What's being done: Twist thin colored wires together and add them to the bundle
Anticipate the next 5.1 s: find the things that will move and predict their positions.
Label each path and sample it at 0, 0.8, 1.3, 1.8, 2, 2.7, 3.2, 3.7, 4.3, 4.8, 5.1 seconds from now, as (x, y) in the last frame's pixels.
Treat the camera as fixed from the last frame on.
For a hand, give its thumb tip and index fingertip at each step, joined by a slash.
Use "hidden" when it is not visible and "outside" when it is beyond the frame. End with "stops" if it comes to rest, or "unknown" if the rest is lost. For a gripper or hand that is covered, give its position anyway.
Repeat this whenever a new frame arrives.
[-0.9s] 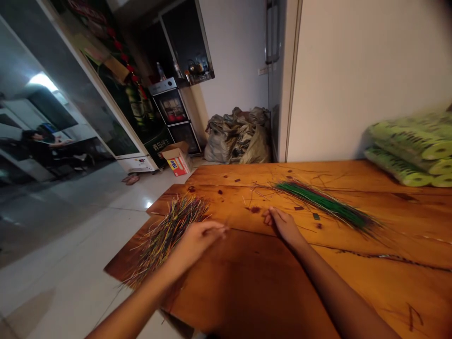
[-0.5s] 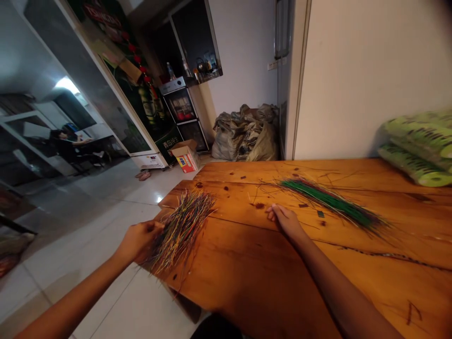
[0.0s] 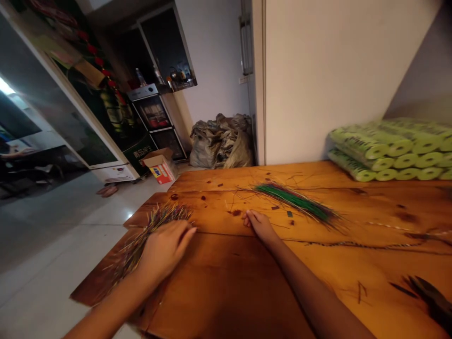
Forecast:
thin yellow-orange wire strands: hidden hidden hidden hidden hidden hidden hidden (282, 206) (241, 210) (249, 223) (245, 222)
left hand: (192, 231)/(189, 235) (235, 211)/(241, 219) (237, 213)/(238, 223) (237, 215)/(238, 224) (236, 215)/(238, 224) (236, 215)/(239, 223) (236, 215)/(239, 223) (237, 214)/(240, 223) (240, 213)/(244, 212) (248, 217)/(252, 220) (243, 214)/(248, 215)
right hand: (247, 210)/(243, 219) (262, 203)/(260, 204) (291, 208)/(291, 206) (291, 202)/(294, 203) (295, 199)/(296, 199) (282, 204)/(284, 202) (281, 208)/(283, 210) (282, 202)/(284, 204) (243, 210)/(243, 211) (252, 201)/(249, 200) (281, 204)/(286, 203)

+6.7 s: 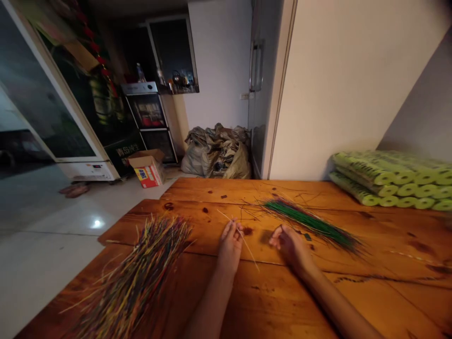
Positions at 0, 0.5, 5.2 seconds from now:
thin yellow-orange wire strands: (242, 235) (256, 239) hidden
left hand: (236, 223)/(236, 219) (253, 227)/(251, 222) unknown
right hand: (279, 228)/(271, 240) (260, 236)/(255, 248) unknown

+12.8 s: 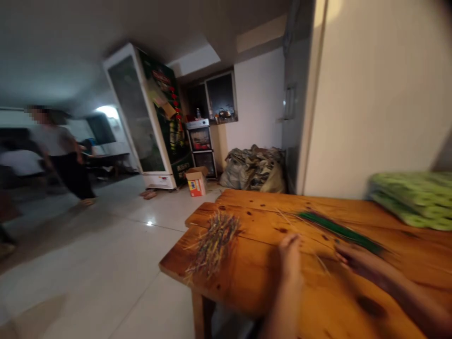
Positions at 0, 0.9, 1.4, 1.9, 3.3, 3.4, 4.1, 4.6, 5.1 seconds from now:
thin yellow-orange wire strands: (302, 240) (304, 259) (300, 256) (301, 258) (304, 256) stops
left hand: (305, 236)/(306, 237) (305, 258)/(306, 259) (304, 258)/(304, 257) (303, 259)/(303, 258) (305, 256)/(306, 258) (304, 255)/(305, 257) (310, 258)/(309, 260) stops
right hand: (326, 244)/(336, 251) (330, 277)/(315, 262) (323, 284)/(303, 263) (326, 283)/(307, 264) unknown

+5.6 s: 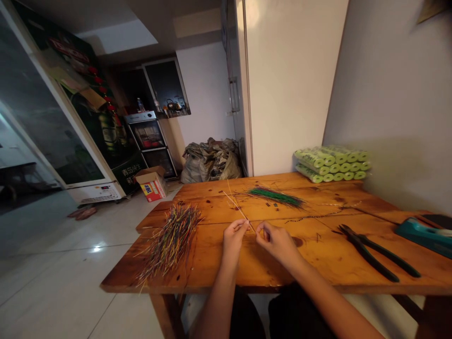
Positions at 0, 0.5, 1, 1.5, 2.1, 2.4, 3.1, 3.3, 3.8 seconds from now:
thin yellow-orange wire strands: (248, 222) (237, 221) (243, 221) (240, 220) (239, 217) (238, 217) (244, 221) (251, 222) (265, 227)
left hand: (249, 221)/(249, 222) (240, 221)/(240, 222) (244, 220)/(245, 223) (242, 219)/(244, 222) (241, 219)/(241, 218) (238, 218)/(238, 216) (243, 220)/(239, 214) (252, 223)/(250, 218) (268, 234)/(269, 232)
right hand: (259, 235)/(257, 235) (274, 208)/(275, 207) (270, 203)/(273, 204) (264, 197)/(267, 202) (260, 225)/(259, 231) (260, 228)/(258, 233) (261, 227)/(258, 229) (260, 225)/(255, 217) (265, 225)/(261, 229)

